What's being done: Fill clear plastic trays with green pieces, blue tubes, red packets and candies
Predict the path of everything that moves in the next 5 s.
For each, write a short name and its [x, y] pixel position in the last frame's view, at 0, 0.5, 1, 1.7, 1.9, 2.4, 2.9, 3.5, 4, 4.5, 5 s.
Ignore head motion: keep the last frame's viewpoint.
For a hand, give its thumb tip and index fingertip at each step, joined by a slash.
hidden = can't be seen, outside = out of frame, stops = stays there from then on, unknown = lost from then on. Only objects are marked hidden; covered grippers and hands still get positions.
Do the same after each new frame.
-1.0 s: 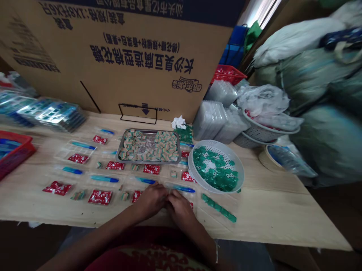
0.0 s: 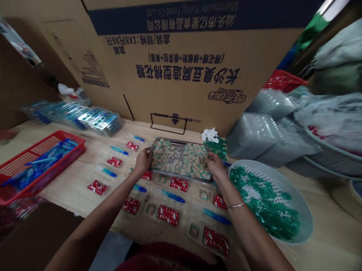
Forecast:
metal tray of candies: [180, 160] [162, 221] [184, 231] stops
small bunch of striped candies: hidden hidden hidden hidden hidden hidden hidden hidden [166, 227] [159, 227] [156, 218]
left hand: [149, 155]/[150, 149] [123, 196]/[124, 191] [143, 208]/[144, 205] [152, 213]/[154, 217] [149, 217]/[152, 213] [151, 225]/[157, 227] [157, 222]/[160, 223] [166, 228]/[168, 218] [169, 228]/[168, 219] [167, 230]/[169, 219] [163, 216]/[168, 211]
right hand: [205, 158]/[205, 152] [212, 227]/[211, 208] [218, 238]/[219, 224] [175, 207]/[172, 209] [173, 215]/[171, 214] [174, 217]/[169, 219] [175, 220]/[171, 222] [180, 212]/[176, 213] [178, 216]/[175, 219] [170, 221]/[168, 223] [165, 217]/[165, 213]

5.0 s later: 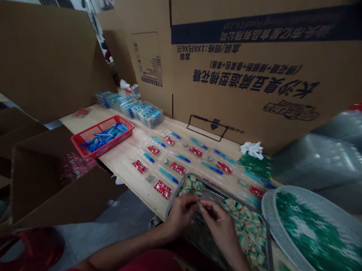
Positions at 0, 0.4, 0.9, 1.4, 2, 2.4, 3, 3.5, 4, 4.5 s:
small bunch of striped candies: [199, 203] [166, 178] [130, 158] [133, 159] stops
left hand: [200, 206]/[204, 203] [165, 182]/[166, 177] [131, 158]/[133, 158] [132, 156]/[132, 157] [192, 198]/[192, 198] [187, 195]/[187, 198] [193, 208]/[194, 210] [196, 212]/[196, 215] [216, 220]/[209, 216] [215, 219]/[210, 215]
right hand: [202, 207]/[200, 204] [201, 213]/[200, 207] [211, 214]/[208, 213] [207, 209]/[204, 208] [214, 209]/[209, 209] [233, 205]/[226, 201] [221, 216]/[216, 214] [214, 222]/[211, 221] [215, 222]/[212, 211] [215, 217]/[212, 213]

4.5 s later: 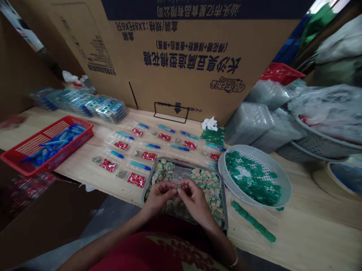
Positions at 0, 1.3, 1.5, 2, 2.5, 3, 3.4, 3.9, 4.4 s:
small bunch of striped candies: [178, 188] [162, 187] [162, 187] [165, 190] [165, 191] [170, 188] [168, 188] [155, 188] [107, 141]
left hand: [178, 190]/[177, 188] [164, 185]/[161, 184] [164, 185]/[160, 184] [168, 190]/[165, 188] [169, 192]/[167, 190] [174, 189]/[172, 186] [173, 194]/[174, 187] [157, 181]/[156, 178] [111, 136]/[110, 139]
right hand: [181, 188]/[179, 186] [172, 192]/[170, 192] [174, 194]/[170, 193] [171, 191]/[170, 191] [184, 183]/[181, 185] [176, 189]/[176, 191] [174, 189]/[175, 188] [168, 190]/[169, 189] [179, 188]/[179, 187]

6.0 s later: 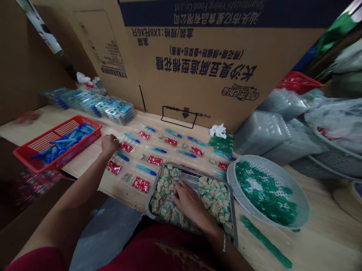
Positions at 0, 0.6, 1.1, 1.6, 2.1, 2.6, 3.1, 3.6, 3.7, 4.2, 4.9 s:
small bunch of striped candies: hidden hidden hidden [188, 193] [186, 196] [186, 193] [186, 193] [188, 192] [186, 190] [181, 187] [130, 133]
left hand: [118, 141]/[117, 139] [184, 185]/[186, 185] [196, 193]/[192, 188] [192, 195]/[190, 192] [190, 199]/[187, 194] [190, 196]/[187, 191] [189, 196]/[187, 190] [189, 194]/[185, 189] [189, 195]/[188, 192] [184, 190]/[181, 185] [136, 132]/[134, 133]
right hand: [177, 196]/[173, 196] [205, 182]/[200, 180] [199, 190]/[196, 188] [190, 193]/[189, 193] [205, 184]/[201, 185] [200, 187]/[198, 188] [192, 190]/[191, 193] [194, 190]/[191, 192] [190, 193]/[187, 195] [183, 189]/[183, 189] [200, 187]/[201, 186]

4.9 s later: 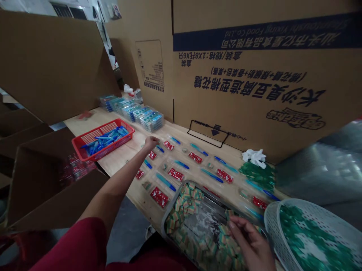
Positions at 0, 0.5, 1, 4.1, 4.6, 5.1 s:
small bunch of striped candies: [158, 141] [163, 139] [165, 139] stops
left hand: [163, 141]/[162, 141] [165, 137]/[163, 137] [169, 136]/[167, 136] outside outside outside
right hand: [230, 223]/[228, 219] [228, 227]/[226, 225] [271, 258]/[266, 254] unknown

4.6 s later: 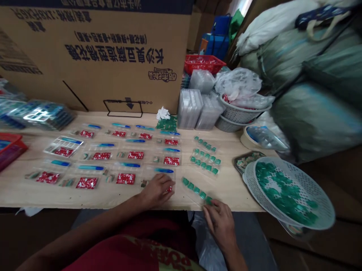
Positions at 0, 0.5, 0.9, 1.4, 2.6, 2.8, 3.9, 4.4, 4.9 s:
strip of green pieces: [197, 190] [197, 190] [197, 190] [197, 190] [197, 190] [197, 190] [183, 203] [185, 198] [163, 177]
left hand: [173, 192]/[176, 186] [183, 188]/[184, 190] [176, 204]/[175, 201] [143, 187]/[146, 192] [144, 189]/[147, 192] [147, 190]/[150, 194] [141, 200]/[149, 190] [149, 205]/[155, 190] [149, 177]/[148, 170]
right hand: [207, 209]/[205, 206] [211, 217]/[207, 213] [215, 220]/[217, 221] [187, 204]/[185, 200] [197, 206]/[201, 193] [213, 218]/[211, 202] [204, 216]/[194, 207] [204, 213]/[197, 205] [177, 177]/[177, 167]

